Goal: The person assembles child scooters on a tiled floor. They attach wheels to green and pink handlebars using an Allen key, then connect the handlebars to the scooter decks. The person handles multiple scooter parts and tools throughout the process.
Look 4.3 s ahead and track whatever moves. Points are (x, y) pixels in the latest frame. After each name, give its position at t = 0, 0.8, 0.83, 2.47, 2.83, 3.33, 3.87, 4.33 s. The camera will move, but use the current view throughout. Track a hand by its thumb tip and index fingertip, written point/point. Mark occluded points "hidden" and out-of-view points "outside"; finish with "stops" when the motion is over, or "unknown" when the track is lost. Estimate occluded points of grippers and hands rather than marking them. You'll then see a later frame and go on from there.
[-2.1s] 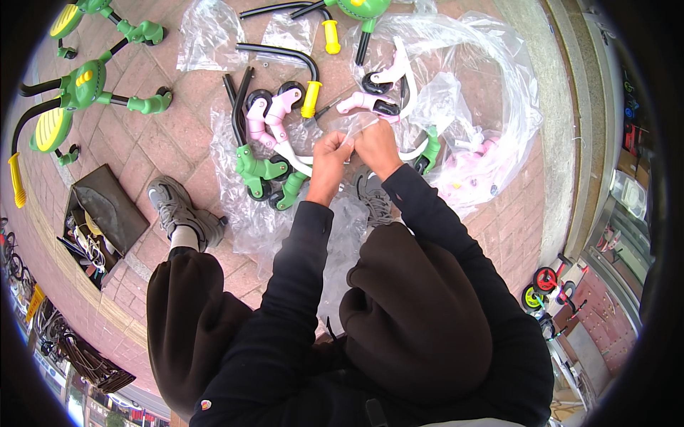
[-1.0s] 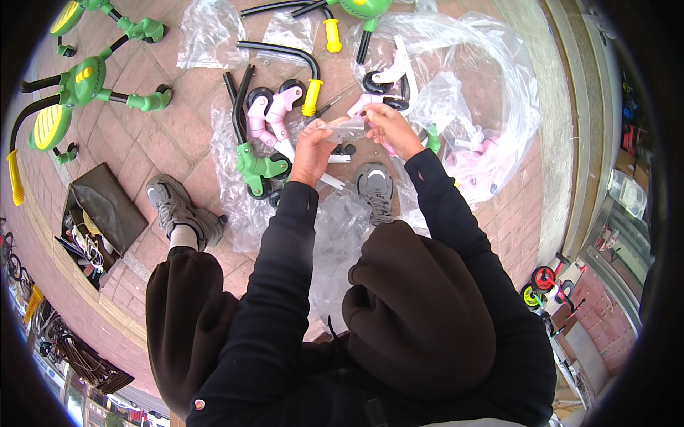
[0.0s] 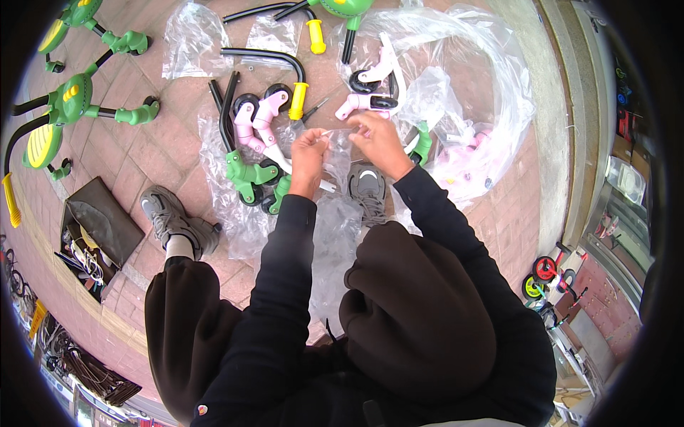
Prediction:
small clear plastic bag: (337, 149) (235, 155) (232, 160) hidden hidden hidden hidden hidden
pink scooter body: (465, 158) (465, 158) (465, 158) (454, 174) (474, 164) (474, 164) (456, 172) (478, 156)
clear plastic wrapper of the scooter body: (463, 163) hidden hidden (451, 179) (474, 169) (474, 169) (454, 173) (476, 158)
white handlebar with pink grip: (403, 152) (403, 152) (403, 152) (403, 152) (403, 152) (399, 150) (369, 78) (369, 78)
left hand: (327, 139)/(329, 133) (229, 164)/(221, 147) (227, 172)/(219, 157) (336, 276)/(333, 275) (343, 265)/(339, 264) (338, 250)/(334, 247) (351, 228)/(345, 228) (411, 215)/(419, 206)
right hand: (356, 133)/(353, 114) (342, 175)/(318, 155) (345, 187)/(320, 168) (448, 173)/(447, 160) (413, 152)/(428, 142) (405, 126)/(412, 124) (436, 151)/(430, 148) (434, 155)/(431, 154)

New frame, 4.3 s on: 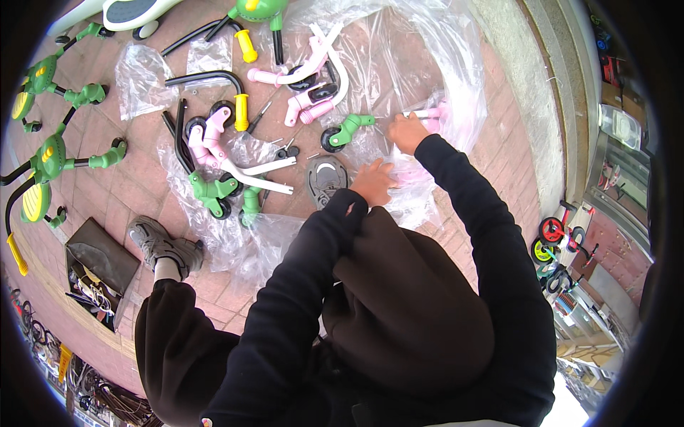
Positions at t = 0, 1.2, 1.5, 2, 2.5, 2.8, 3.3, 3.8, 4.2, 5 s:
pink scooter body: (444, 126) (383, 99) (364, 87) (368, 70) (376, 82) (381, 84) (408, 90) (373, 77) (362, 69) (359, 68)
clear plastic wrapper of the scooter body: (440, 128) (385, 106) (362, 92) (370, 78) (380, 89) (385, 91) (412, 86) (365, 79) (354, 73) (353, 74)
green wheel leg: (346, 131) (325, 120) (252, 90) stops
left hand: (385, 200)/(393, 190) (320, 149)/(328, 138) (321, 132)/(322, 105) (366, 130)/(361, 123) (353, 138)/(335, 112) (362, 156)/(363, 116) (389, 160)/(372, 121) (343, 132)/(333, 112) (350, 125)/(336, 107) (342, 134)/(331, 115)
right hand: (399, 134)/(396, 134) (395, 99)/(390, 97) (370, 106)/(359, 102) (387, 116)/(378, 112) (425, 93)/(424, 84) (418, 114)/(415, 107) (386, 110)/(391, 107) (360, 116)/(355, 106) (340, 104)/(338, 100) (340, 104)/(337, 102)

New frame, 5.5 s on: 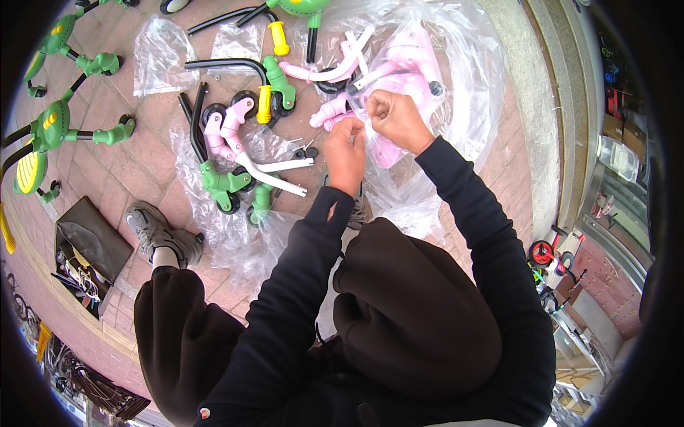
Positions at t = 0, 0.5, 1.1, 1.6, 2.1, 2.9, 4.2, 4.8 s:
clear plastic wrapper of the scooter body: (398, 90) (400, 88) (400, 89) (401, 94) (402, 93) (400, 98) (397, 121) (407, 110)
left hand: (361, 135)/(360, 127) (367, 130)/(365, 125) (366, 129)/(365, 120) (365, 137)/(364, 134) (365, 136)/(364, 132) (368, 137)/(362, 121) (380, 188)/(382, 180) (393, 160)/(388, 132)
right hand: (375, 118)/(375, 113) (375, 115)/(375, 111) (375, 117)/(373, 114) (376, 120)/(372, 119) (377, 118)/(372, 117) (378, 121)/(381, 120) (433, 156)/(429, 154) (451, 123)/(450, 113)

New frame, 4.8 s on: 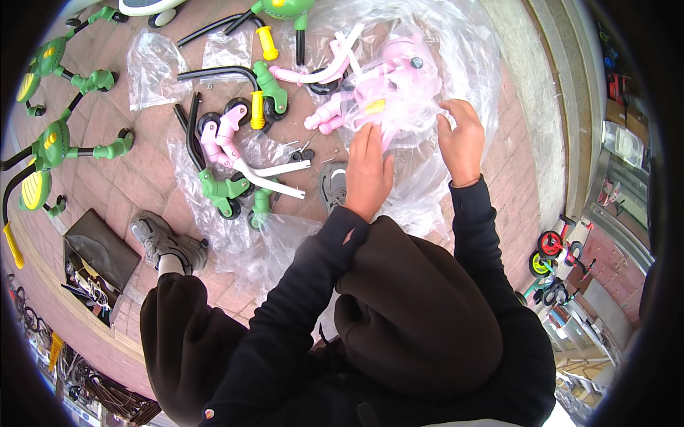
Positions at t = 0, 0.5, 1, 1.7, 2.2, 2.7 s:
pink scooter body: (393, 91) (400, 85) (398, 88) (344, 94) (293, 140) (299, 167)
clear plastic wrapper of the scooter body: (400, 107) (405, 97) (401, 99) (338, 97) (369, 90) (426, 91)
left hand: (388, 158)/(382, 130) (383, 132)/(379, 113) (375, 129)/(371, 108) (276, 138)/(276, 124) (230, 188)/(234, 166) (236, 214)/(241, 187)
right hand: (446, 117)/(444, 107) (437, 123)/(438, 116) (452, 102)/(453, 99) (435, 86)/(424, 83) (473, 62)/(464, 63) (464, 70)/(445, 63)

